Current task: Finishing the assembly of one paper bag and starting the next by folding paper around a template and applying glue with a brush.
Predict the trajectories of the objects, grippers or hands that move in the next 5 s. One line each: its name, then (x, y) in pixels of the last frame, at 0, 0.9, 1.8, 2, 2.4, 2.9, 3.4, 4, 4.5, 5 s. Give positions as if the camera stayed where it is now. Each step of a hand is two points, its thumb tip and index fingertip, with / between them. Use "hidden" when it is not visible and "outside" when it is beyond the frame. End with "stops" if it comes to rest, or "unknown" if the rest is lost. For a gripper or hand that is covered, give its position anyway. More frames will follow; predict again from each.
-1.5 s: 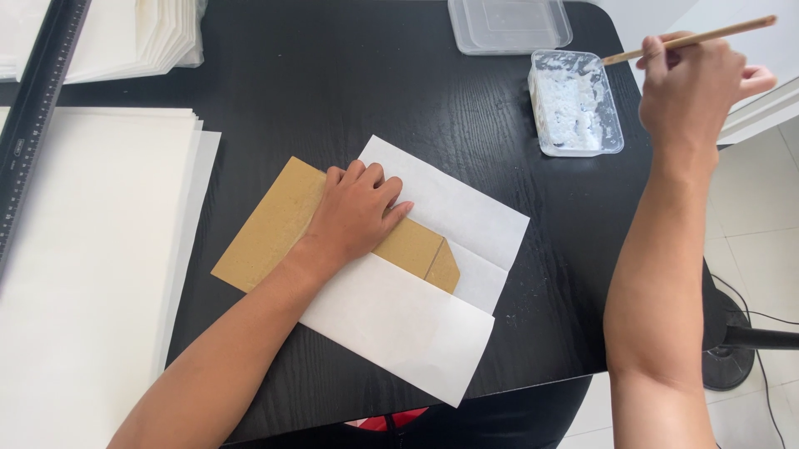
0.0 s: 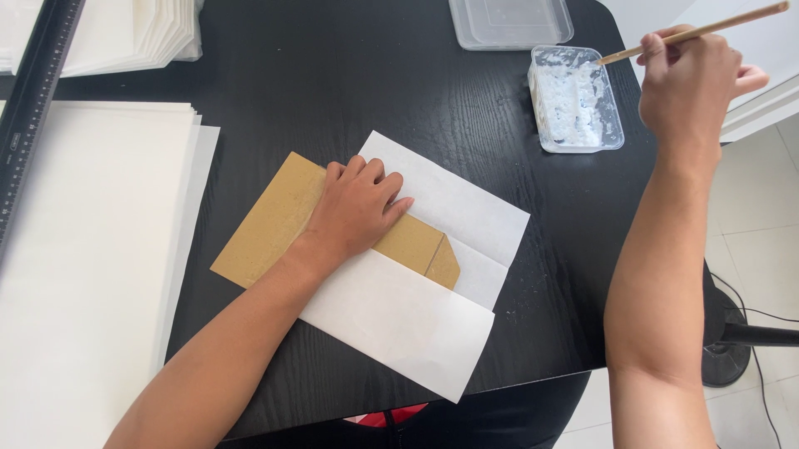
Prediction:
wooden glue brush: (680, 37) (690, 37) (671, 13) (622, 35) (648, 87) (671, 113) (692, 117) (656, 111) (655, 88) (583, 125)
left hand: (408, 197)/(385, 199) (408, 198)/(386, 199) (405, 199)/(393, 181) (406, 200)/(395, 174) (406, 199)/(394, 172) (407, 198)/(395, 173) (406, 198)/(396, 173) (406, 198)/(395, 173) stops
right hand: (652, 35)/(633, 66) (660, 32)/(641, 69) outside/(691, 3) (631, 14)/(613, 32) (632, 72)/(631, 83) (652, 93)/(652, 112) (669, 103)/(670, 111) (632, 103)/(630, 105) (693, 82)/(675, 99) (562, 115)/(557, 119)

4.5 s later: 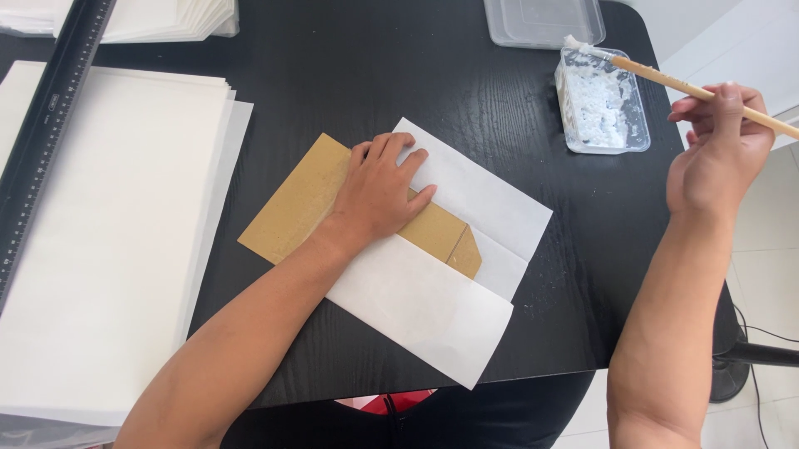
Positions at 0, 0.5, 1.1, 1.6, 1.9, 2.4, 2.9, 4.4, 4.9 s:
wooden glue brush: (689, 90) (617, 121) (535, 152) (522, 155) (521, 162) (530, 171) (548, 181) (586, 206) (601, 221)
right hand: (728, 86)/(708, 102) (597, 109)/(591, 114) (499, 138)/(502, 136) (487, 142)/(491, 141) (486, 150)/(493, 148) (493, 159)/(499, 157) (512, 169)/(514, 166) (560, 204)/(558, 196) (574, 219)/(570, 211)

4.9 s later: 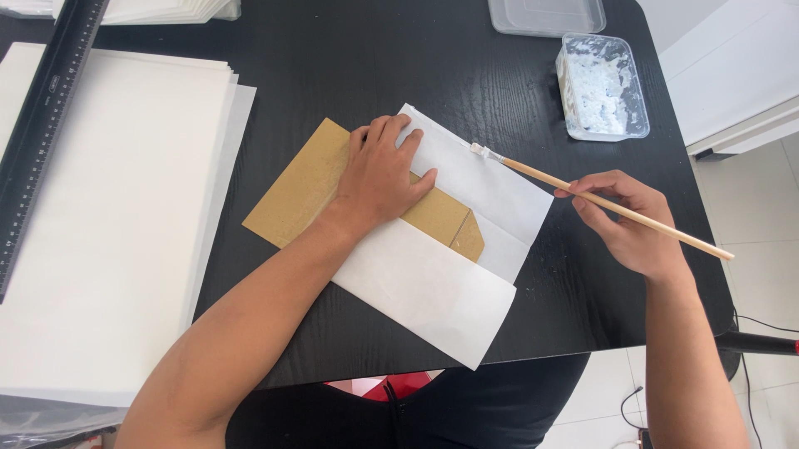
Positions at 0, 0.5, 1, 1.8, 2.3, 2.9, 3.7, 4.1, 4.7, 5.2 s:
wooden glue brush: (601, 201) (612, 209) (624, 217) (639, 233) (648, 243) (655, 253) (679, 261) (749, 180) (718, 36) (713, 26)
right hand: (574, 200)/(571, 192) (590, 206)/(583, 202) (602, 213)/(588, 205) (621, 239)/(602, 229) (629, 250)/(608, 244) (641, 261)/(621, 230) (662, 267)/(634, 248) (758, 175)/(743, 173) (692, 41)/(686, 47) (700, 26)/(695, 30)

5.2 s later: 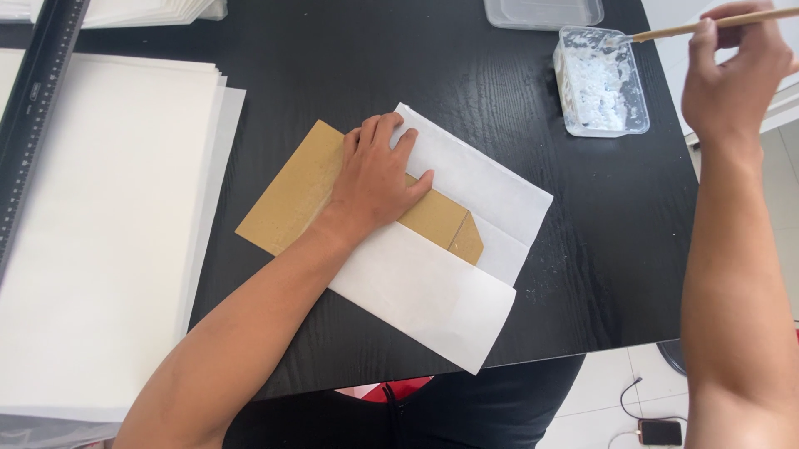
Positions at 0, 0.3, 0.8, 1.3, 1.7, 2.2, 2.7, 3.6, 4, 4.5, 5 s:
wooden glue brush: (718, 22) (635, 69) (562, 93) (543, 98) (542, 104) (548, 118) (563, 131) (585, 165) (609, 154) (551, 112) (571, 124)
right hand: (704, 22)/(699, 26) (613, 57)/(616, 70) (513, 80)/(523, 99) (493, 89)/(503, 104) (490, 97)/(500, 110) (498, 111)/(507, 116) (514, 124)/(521, 123) (537, 156)/(540, 153) (551, 143)/(554, 142) (493, 111)/(496, 111) (509, 125)/(515, 128)

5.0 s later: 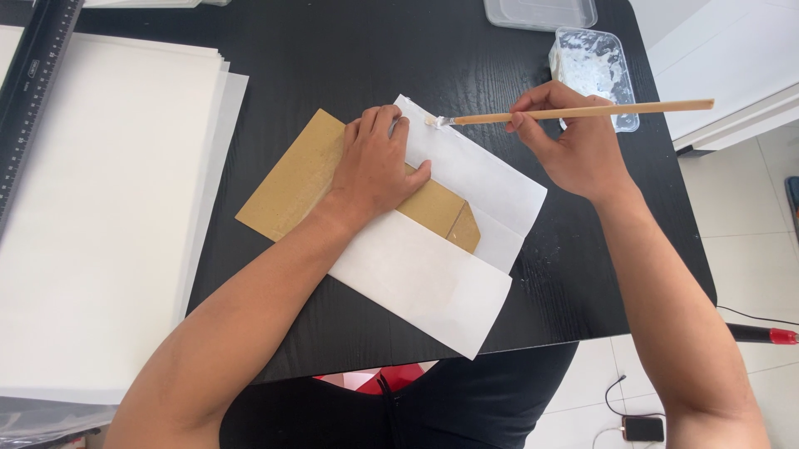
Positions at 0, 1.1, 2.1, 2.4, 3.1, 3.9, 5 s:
wooden glue brush: (569, 112) (616, 133) (650, 143) (642, 150) (659, 186) (704, 192) (745, 85)
left hand: (428, 161)/(404, 123) (427, 161)/(403, 124) (427, 161)/(404, 124) (427, 160)/(405, 123) (428, 160)/(406, 125) (427, 160)/(405, 125) (428, 160)/(412, 158)
right hand: (510, 112)/(515, 115) (557, 126)/(556, 128) (584, 139)/(584, 145) (579, 145)/(579, 148) (601, 177)/(601, 176) (673, 182)/(672, 181) (698, 77)/(687, 100)

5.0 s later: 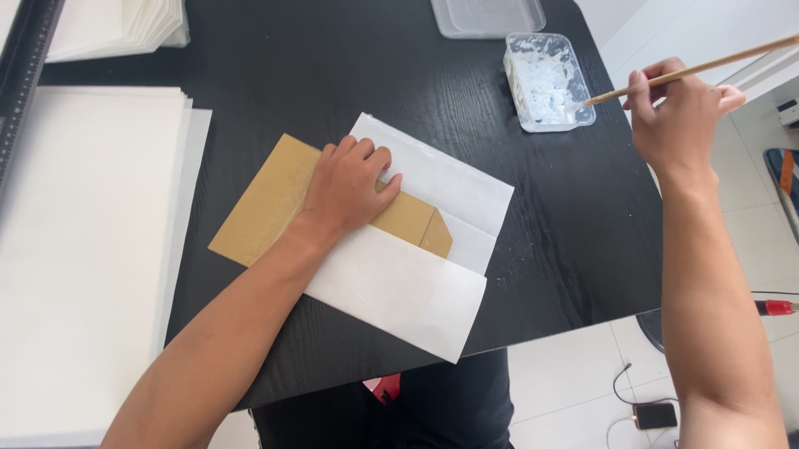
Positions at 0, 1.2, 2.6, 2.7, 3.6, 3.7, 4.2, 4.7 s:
wooden glue brush: (684, 72) (667, 59) (655, 39) (637, 49) (645, 174) (648, 179) (647, 201) (661, 209)
right hand: (640, 70)/(634, 91) (629, 60)/(622, 73) (611, 45)/(606, 59) (607, 51)/(601, 65) (614, 158)/(602, 171) (611, 163)/(599, 175) (604, 186)/(598, 192) (618, 198)/(611, 197)

